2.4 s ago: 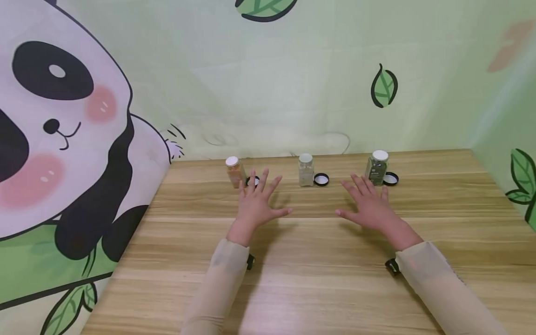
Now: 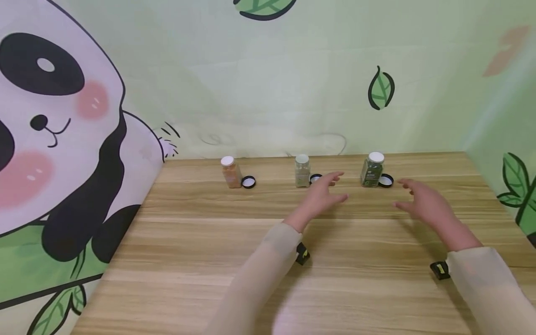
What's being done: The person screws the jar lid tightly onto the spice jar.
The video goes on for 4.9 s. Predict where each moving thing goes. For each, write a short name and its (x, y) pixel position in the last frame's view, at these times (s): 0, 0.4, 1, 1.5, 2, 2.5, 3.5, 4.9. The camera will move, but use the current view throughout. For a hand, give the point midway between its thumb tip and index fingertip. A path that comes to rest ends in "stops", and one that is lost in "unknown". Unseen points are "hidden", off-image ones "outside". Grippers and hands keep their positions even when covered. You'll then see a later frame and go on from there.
black jar lid: (385, 181) (385, 181) (385, 181) (385, 181) (385, 181) (386, 180) (388, 181) (396, 163)
left hand: (338, 182) (352, 174) (364, 164) (361, 162) (361, 162) (360, 165) (360, 172) (360, 173)
right hand: (382, 190) (381, 182) (382, 177) (379, 177) (376, 178) (375, 180) (374, 182) (382, 166)

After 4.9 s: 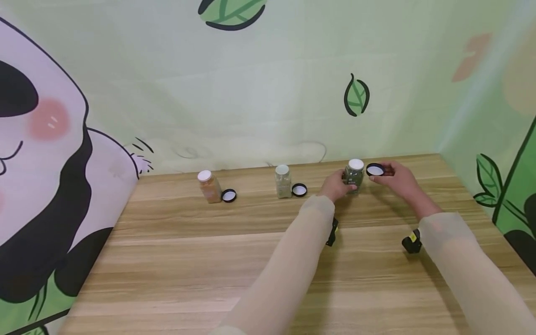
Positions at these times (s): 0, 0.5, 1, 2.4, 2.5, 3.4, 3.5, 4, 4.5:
black jar lid: (375, 169) (374, 168) (370, 163) (357, 162) stops
right hand: (363, 171) (361, 169) (357, 162) (345, 163) stops

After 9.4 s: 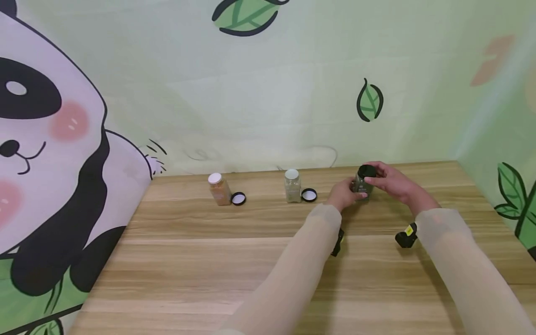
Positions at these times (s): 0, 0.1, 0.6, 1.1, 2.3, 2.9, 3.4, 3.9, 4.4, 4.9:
left hand: (351, 185) (351, 185) (351, 185) (351, 185) (348, 187) (343, 189) (343, 194) (346, 204) (347, 212) (334, 219)
right hand: (352, 172) (353, 172) (353, 173) (354, 172) (369, 176) (377, 179) (381, 185) (374, 195) (364, 203) (349, 212)

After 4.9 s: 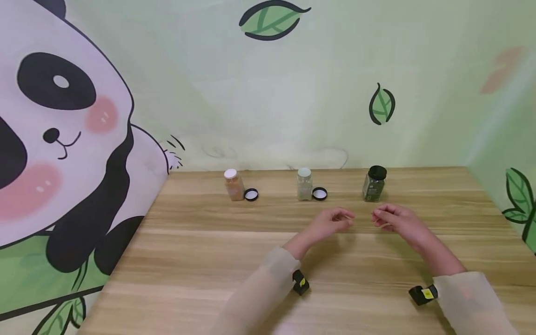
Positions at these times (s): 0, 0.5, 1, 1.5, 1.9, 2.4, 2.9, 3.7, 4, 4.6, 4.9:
left hand: (344, 216) (329, 216) (310, 215) (296, 209) (287, 199) (285, 189) (291, 181) (296, 183) (296, 185) (298, 188) (299, 189)
right hand: (359, 210) (347, 211) (331, 212) (318, 205) (316, 195) (316, 187) (318, 180) (316, 187) (313, 189) stops

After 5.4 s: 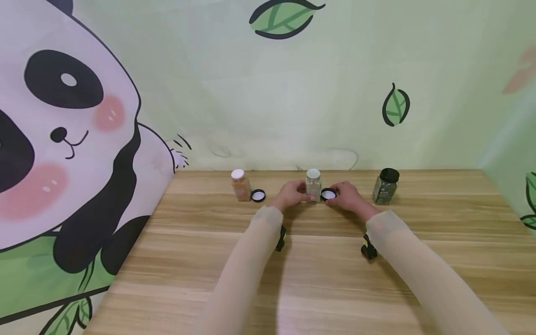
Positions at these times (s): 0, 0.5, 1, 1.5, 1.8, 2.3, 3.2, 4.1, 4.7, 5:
black jar lid: (328, 195) (332, 180) (329, 177) (324, 171) (318, 171) (313, 172) stops
right hand: (321, 193) (324, 182) (321, 177) (316, 171) (311, 173) stops

